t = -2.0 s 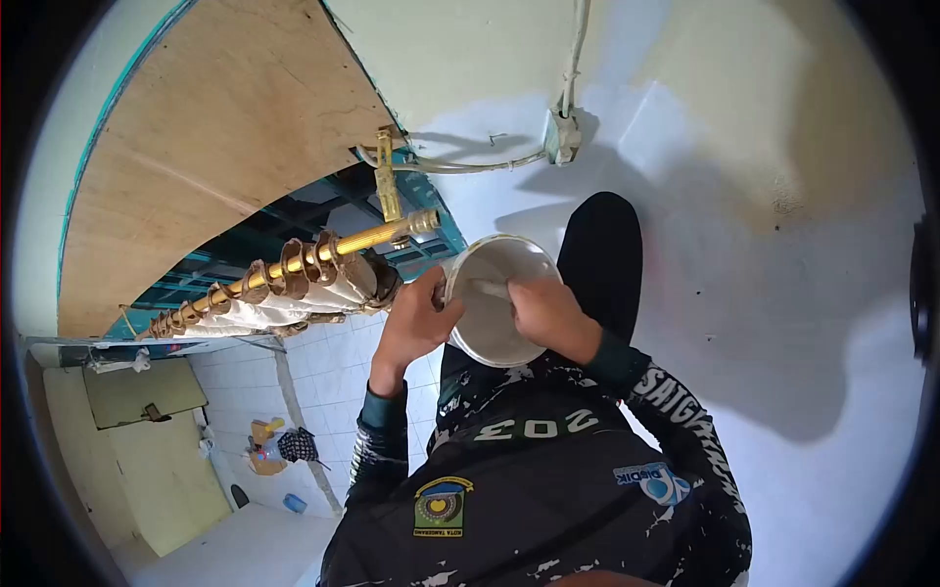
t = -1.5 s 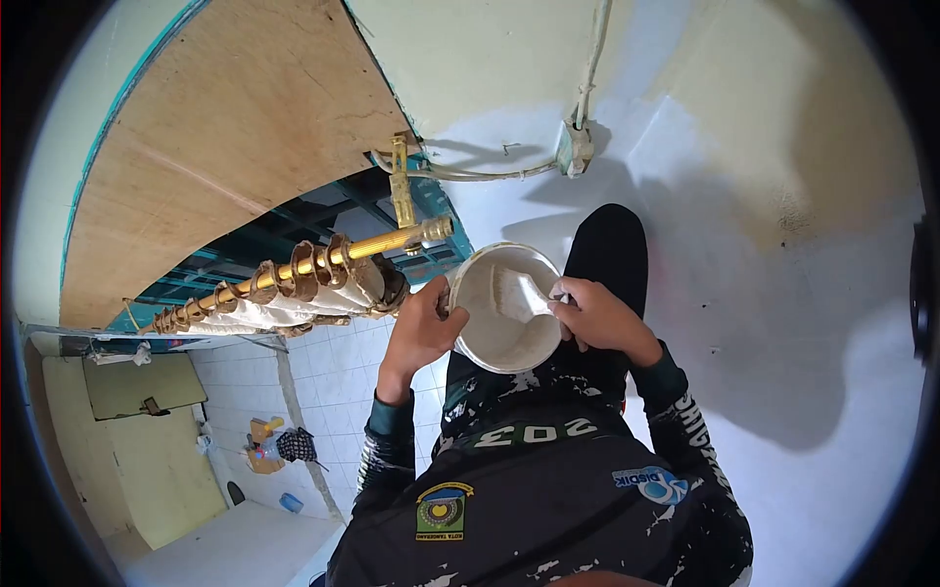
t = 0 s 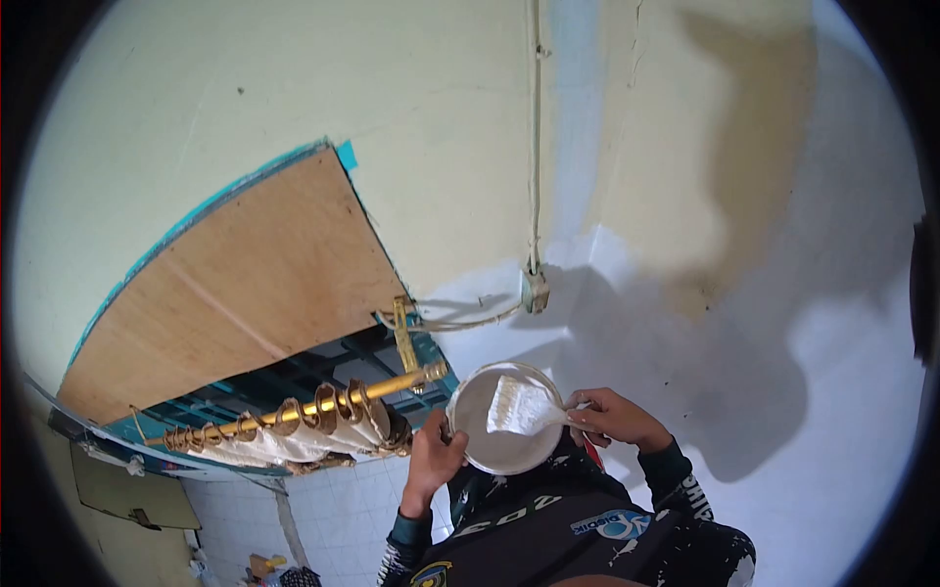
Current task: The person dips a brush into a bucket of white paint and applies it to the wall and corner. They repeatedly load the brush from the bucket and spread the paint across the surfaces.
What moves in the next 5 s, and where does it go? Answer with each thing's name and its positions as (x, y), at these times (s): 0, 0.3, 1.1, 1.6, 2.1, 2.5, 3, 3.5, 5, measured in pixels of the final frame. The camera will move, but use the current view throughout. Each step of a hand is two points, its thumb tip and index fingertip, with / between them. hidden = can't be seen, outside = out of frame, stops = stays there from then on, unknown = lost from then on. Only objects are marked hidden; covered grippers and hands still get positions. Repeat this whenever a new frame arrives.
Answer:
white paint bucket: (505, 420) (519, 396) (530, 387) (536, 381) (528, 387) (520, 383) (530, 375) (534, 370) (543, 365)
white paintbrush: (540, 412) (563, 376) (572, 337) (573, 340) (576, 351) (566, 376) (576, 364) (574, 353) (589, 341)
left hand: (462, 431)/(454, 432) (475, 410)/(469, 414) (487, 400)/(483, 401) (497, 393)/(489, 397) (486, 400)/(478, 405) (481, 399)/(470, 406) (487, 392)/(481, 396) (493, 383)/(482, 389) (502, 381)/(492, 387)
right hand: (572, 416)/(567, 421) (595, 382)/(591, 388) (604, 354)/(593, 358) (603, 354)/(594, 357) (607, 373)/(599, 376) (598, 393)/(591, 396) (607, 382)/(599, 388) (604, 367)/(594, 373) (617, 363)/(609, 367)

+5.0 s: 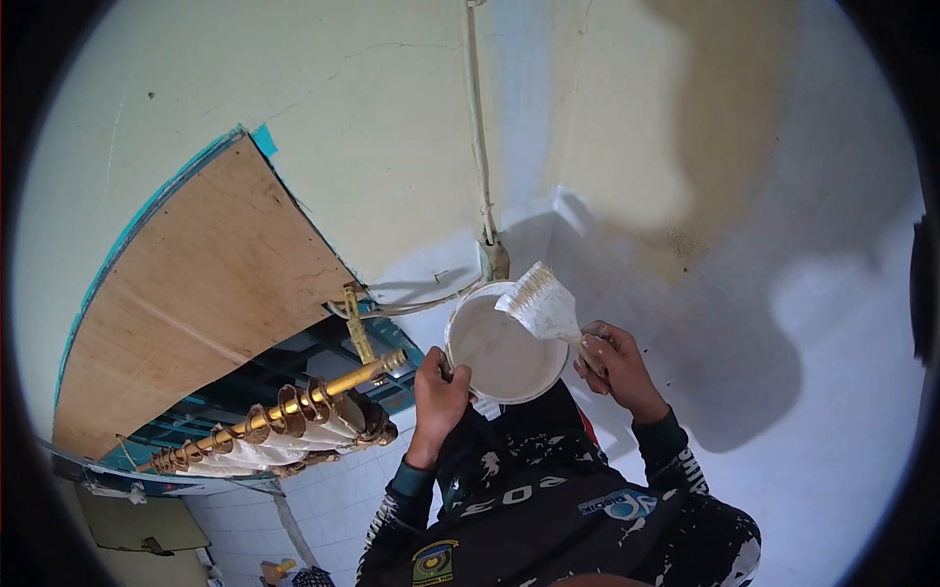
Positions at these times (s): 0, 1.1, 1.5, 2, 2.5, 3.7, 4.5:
white paint bucket: (507, 345) (517, 368) (500, 365) (501, 363) (524, 363) (537, 370) (537, 372)
white paintbrush: (554, 316) outside hidden hidden outside hidden outside
left hand: (463, 366)/(453, 373) (474, 387)/(464, 391) (457, 374)/(446, 386) (456, 379)/(444, 384) (480, 377)/(468, 382) (497, 382)/(484, 387) (495, 385)/(480, 391)
right hand: (587, 339)/(579, 344) outside unknown

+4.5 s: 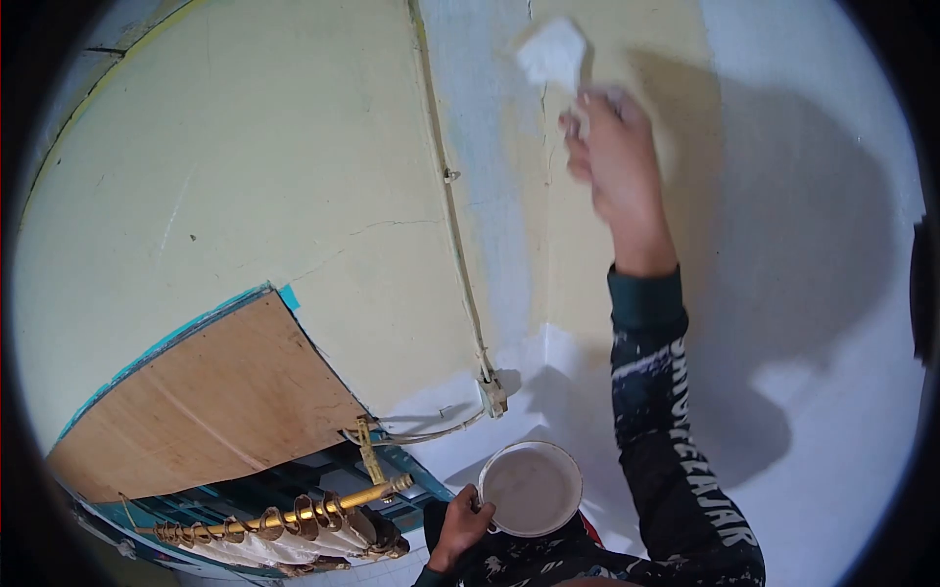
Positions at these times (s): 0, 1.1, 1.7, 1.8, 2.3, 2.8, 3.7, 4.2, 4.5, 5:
white paintbrush: (562, 65) (517, 68) (542, 336) (539, 306) (541, 273) (542, 233) (533, 167) (560, 415) (542, 491) (526, 494)
right hand: (584, 97)/(570, 104) (530, 97)/(534, 70) (556, 352)/(556, 344) (552, 319)/(552, 310) (570, 81)/(574, 82) (552, 262)/(553, 238) (542, 203)/(547, 177) (588, 428)/(584, 414) (573, 500)/(561, 489) (548, 502)/(536, 490)

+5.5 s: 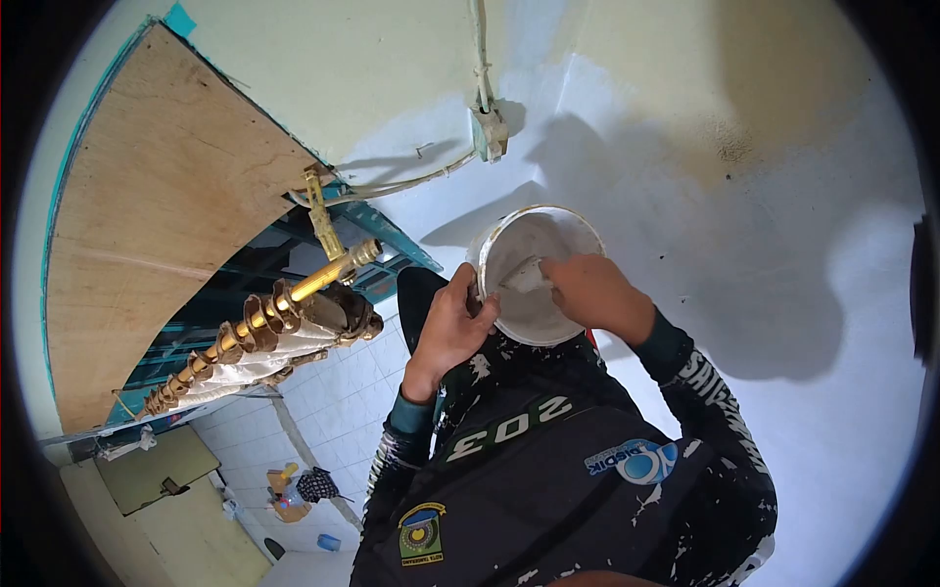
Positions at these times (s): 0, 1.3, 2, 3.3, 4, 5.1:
white paintbrush: (529, 274) hidden outside (585, 11) hidden outside
right hand: (560, 288)/(545, 263) outside outside (613, 23)/(604, 13) unknown

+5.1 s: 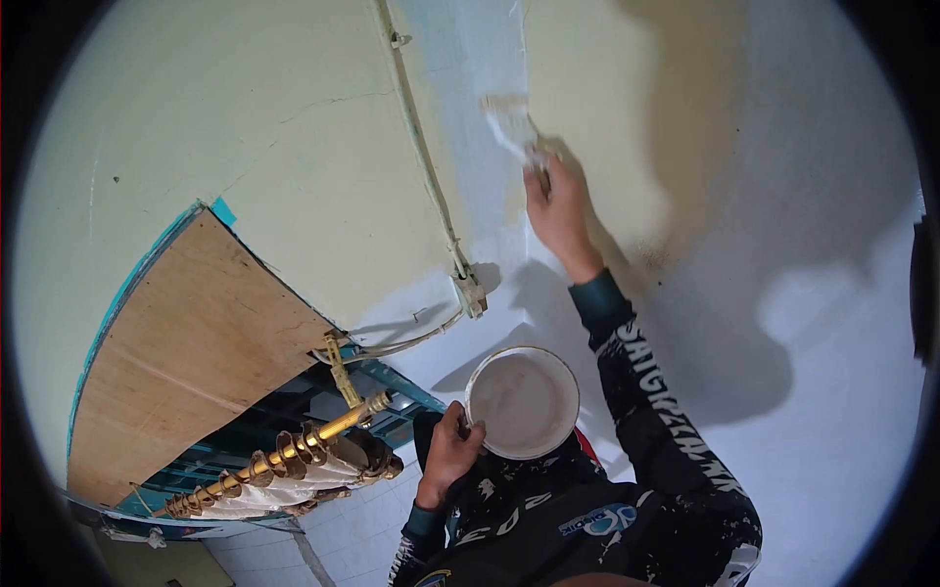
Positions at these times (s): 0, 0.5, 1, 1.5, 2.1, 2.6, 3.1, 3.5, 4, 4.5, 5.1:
white paintbrush: (519, 135) (527, 255) (540, 76) (517, 243) (544, 403) (493, 416) (524, 397) (548, 370) (539, 226) (529, 286) (531, 145)
right hand: (529, 173)/(530, 155) (541, 268)/(539, 253) (552, 105)/(555, 90) (526, 272)/(530, 259) (580, 409)/(568, 393) (516, 427)/(505, 423) (558, 396)/(548, 386) (585, 373)/(571, 375) (547, 262)/(549, 242) (542, 309)/(540, 293) (543, 190)/(544, 167)

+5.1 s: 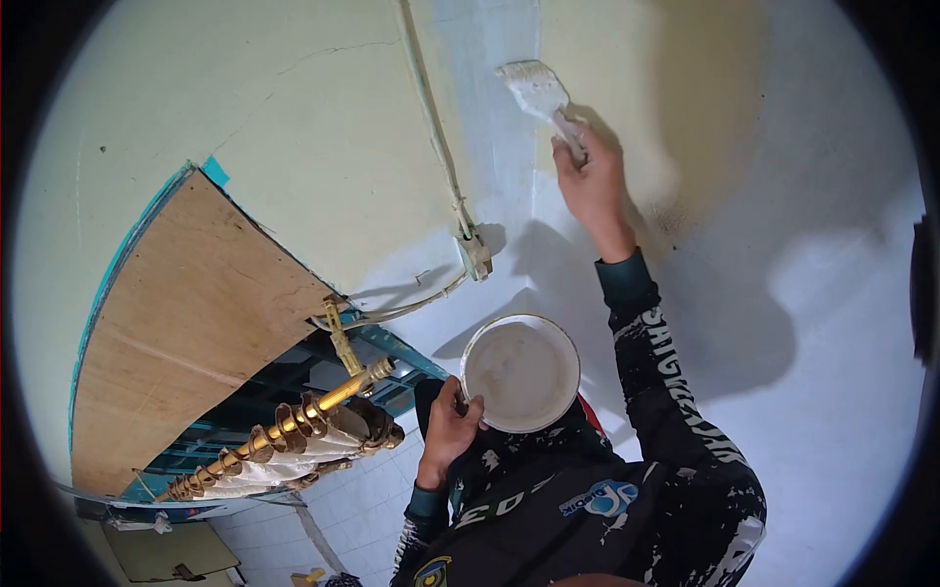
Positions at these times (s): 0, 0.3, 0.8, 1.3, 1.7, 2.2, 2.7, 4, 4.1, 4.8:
white paintbrush: (545, 100) (528, 211) (540, 204) (543, 126) (526, 246) (534, 161) (513, 198) (509, 215) (519, 228) (520, 375)
right hand: (556, 146)/(557, 123) (539, 242)/(539, 222) (543, 219)/(545, 212) (549, 164)/(553, 149) (536, 273)/(536, 259) (549, 190)/(547, 172) (521, 232)/(520, 208) (524, 244)/(518, 224) (537, 252)/(532, 235) (537, 386)/(531, 382)

